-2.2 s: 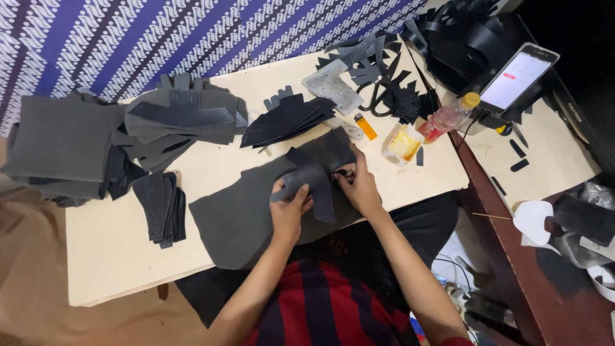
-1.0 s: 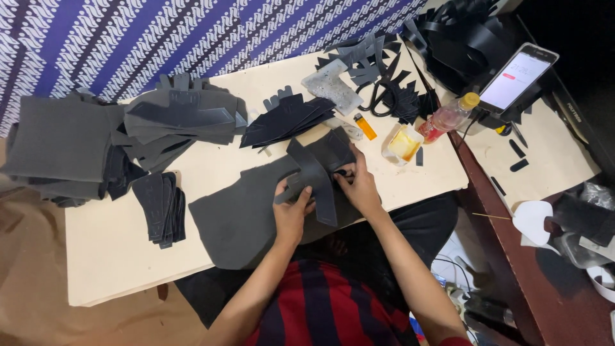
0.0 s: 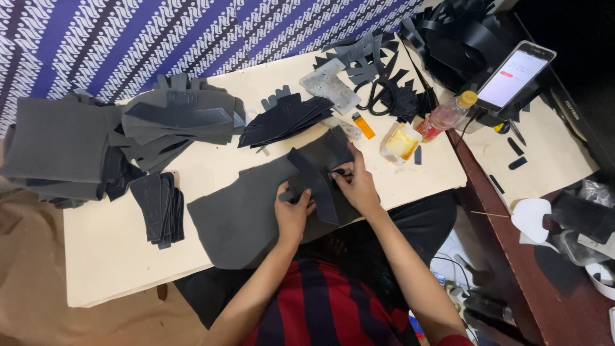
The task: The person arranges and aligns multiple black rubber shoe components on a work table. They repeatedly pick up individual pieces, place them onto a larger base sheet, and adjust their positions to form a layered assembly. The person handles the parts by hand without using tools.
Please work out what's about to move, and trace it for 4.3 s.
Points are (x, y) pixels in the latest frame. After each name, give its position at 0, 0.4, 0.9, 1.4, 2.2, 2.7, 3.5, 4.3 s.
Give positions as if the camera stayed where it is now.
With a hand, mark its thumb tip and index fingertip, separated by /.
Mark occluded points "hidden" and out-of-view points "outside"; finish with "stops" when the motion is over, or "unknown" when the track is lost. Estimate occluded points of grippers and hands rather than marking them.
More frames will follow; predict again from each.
left hand: (310, 189)/(298, 182) (306, 191)/(297, 187) (307, 194)/(295, 190) (298, 203)/(278, 194) (330, 203)/(324, 181) (309, 177)/(305, 158) (298, 151)/(290, 149) (298, 156)/(293, 149)
right hand: (335, 175)/(349, 144) (335, 176)/(350, 143) (336, 176)/(350, 144) (334, 177)/(349, 144) (333, 178)/(342, 147) (334, 185)/(346, 155) (309, 232)/(314, 197) (284, 213)/(290, 173)

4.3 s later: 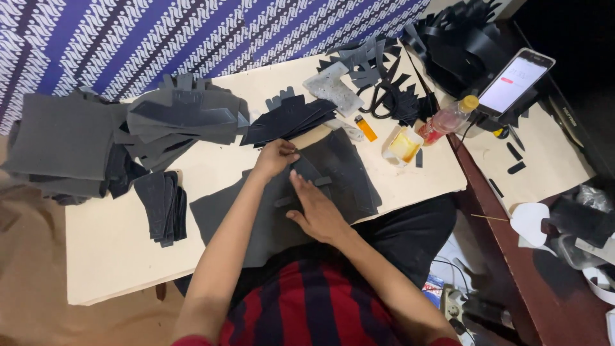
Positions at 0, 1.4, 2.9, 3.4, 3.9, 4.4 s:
large dark grey base sheet: (272, 208) (272, 208) (279, 206) (278, 199) (273, 201) (261, 198)
black tabbed shoe piece: (306, 187) (318, 191) (310, 187) (319, 180) stops
left hand: (299, 158)/(294, 150) (316, 165)/(308, 144) (271, 189)/(250, 169) (250, 177)/(233, 173) (211, 213)/(209, 214) (203, 181)/(201, 179)
right hand: (285, 213)/(291, 174) (353, 176)/(380, 140) (357, 172)/(377, 139) (363, 166)/(387, 131) (363, 172)/(387, 136) (375, 180)/(400, 146)

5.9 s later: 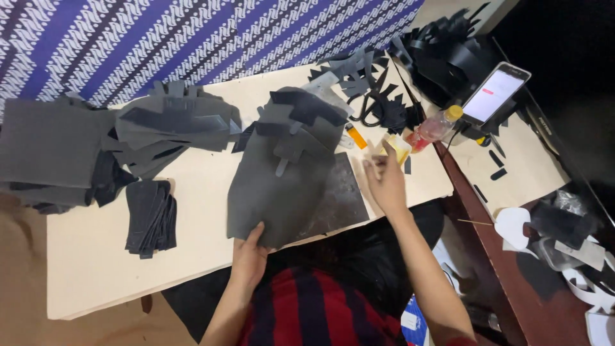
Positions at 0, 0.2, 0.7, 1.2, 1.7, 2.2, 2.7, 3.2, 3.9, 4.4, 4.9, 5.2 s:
large dark grey base sheet: (283, 171) (282, 176) (301, 162) (315, 154) (311, 158) (313, 157) (312, 154) (316, 158) (315, 158) (315, 162) (290, 170) (288, 172)
black tabbed shoe piece: (293, 141) (291, 144) (305, 132) (314, 119) (311, 126) (311, 125) (312, 124) (312, 128) (314, 128) (314, 128) (272, 142) (269, 142)
stack of black tabbed shoe pieces: (243, 140) (243, 140) (243, 140) (243, 140) (243, 140) (248, 128) (246, 99) (195, 167) (194, 177) stops
white utility knife: (335, 131) (335, 131) (335, 131) (335, 131) (335, 131) (335, 131) (335, 131) (335, 131) (335, 131) (335, 131) (335, 131) (332, 112)
left hand: (260, 222)/(252, 209) (262, 226)/(252, 211) (306, 221)/(307, 209) (335, 228)/(343, 235) (263, 135)/(266, 147) (262, 120)/(265, 136) (263, 104)/(261, 114) (188, 140)/(158, 139) (243, 162)/(241, 155) (288, 100)/(277, 109) (232, 124)/(212, 117) (231, 133)/(214, 120)
right hand: (365, 161)/(383, 140) (326, 121)/(346, 94) (323, 97)/(324, 69) (324, 83)/(322, 48) (325, 157)/(348, 131) (326, 185)/(347, 162) (328, 185)/(348, 163) (330, 187)/(351, 164) (360, 185)/(390, 162) (344, 170)/(375, 145) (339, 138)/(367, 106) (313, 131)/(313, 95)

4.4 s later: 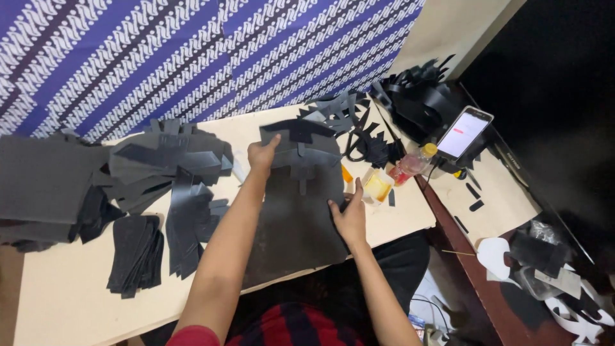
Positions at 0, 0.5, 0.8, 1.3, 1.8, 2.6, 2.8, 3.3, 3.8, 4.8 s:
large dark grey base sheet: (303, 195) (279, 203) (277, 205) (282, 202) (280, 198) (297, 180) (295, 186) (295, 186) (292, 186) (280, 182)
black tabbed shoe piece: (302, 163) (262, 176) (259, 176) (267, 174) (270, 170) (291, 161) (290, 166) (289, 165) (289, 164) (274, 159)
pale grey speckled slab: hidden (312, 133) (309, 127) (333, 112) (338, 113) stops
white utility knife: hidden (312, 162) (314, 150) (316, 132) (333, 142) stops
left hand: (277, 137)/(266, 145) (224, 159)/(204, 153) (223, 168)/(206, 156) (240, 153)/(219, 145) (237, 134)/(233, 127) (252, 163)/(252, 156) (258, 183)/(254, 174) (224, 184)/(220, 182) (262, 146)/(246, 140) (306, 251)/(295, 216)
right hand: (331, 203)/(359, 179) (326, 172)/(350, 143) (301, 165)/(301, 133) (314, 146)/(330, 117) (305, 196)/(321, 163) (332, 186)/(356, 161) (328, 192)/(353, 167) (322, 196)/(349, 166) (330, 177)/(353, 150) (324, 221)/(345, 196)

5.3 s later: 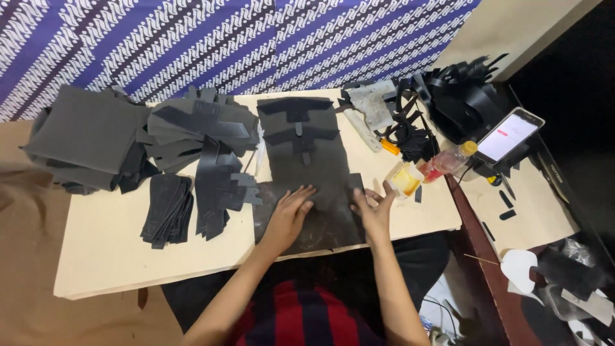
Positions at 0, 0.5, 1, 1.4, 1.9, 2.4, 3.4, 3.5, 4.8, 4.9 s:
large dark grey base sheet: (306, 168) (329, 194) (344, 197) (352, 191) (333, 216) (336, 216) (327, 217) (326, 217) (315, 209) (315, 209)
black tabbed shoe piece: (303, 141) (322, 169) (323, 171) (323, 168) (312, 187) stops
left hand: (312, 203)/(317, 190) (341, 216)/(349, 227) (302, 138)/(293, 128) (306, 133)/(305, 118) (298, 149)/(300, 136) (302, 152)/(297, 141) (323, 207)/(314, 181) (325, 207)/(316, 182) (226, 176)/(197, 168) (226, 176)/(194, 166)
right hand: (357, 190)/(387, 184) (355, 212)/(385, 209) (373, 247)/(389, 245) (371, 242)/(419, 228) (344, 278)/(389, 246) (344, 290)/(383, 252) (334, 223)/(347, 193) (333, 223)/(347, 194) (384, 176)/(400, 179) (384, 175)/(397, 181)

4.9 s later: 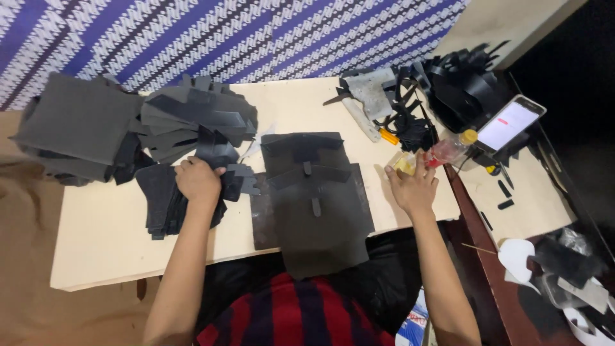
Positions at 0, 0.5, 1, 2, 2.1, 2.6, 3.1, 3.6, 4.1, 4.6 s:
black tabbed shoe piece: hidden (213, 141) (261, 206) (308, 248) (308, 252) (305, 245) (280, 220) (268, 207) (269, 214) (292, 226)
left hand: (222, 169)/(189, 159) (200, 156)/(205, 143) (252, 194)/(231, 188) (300, 233)/(307, 213) (297, 231)/(304, 213) (285, 225)/(293, 208) (242, 199)/(239, 197) (290, 225)/(295, 203) (293, 231)/(294, 208) (316, 261)/(313, 226)
right hand: (382, 168)/(396, 174) (417, 185)/(421, 181) (412, 191)/(423, 187) (322, 256)/(306, 218) (315, 254)/(302, 214) (334, 259)/(303, 238) (320, 251)/(354, 199) (333, 250)/(339, 222) (314, 264)/(312, 229) (340, 222)/(381, 170)

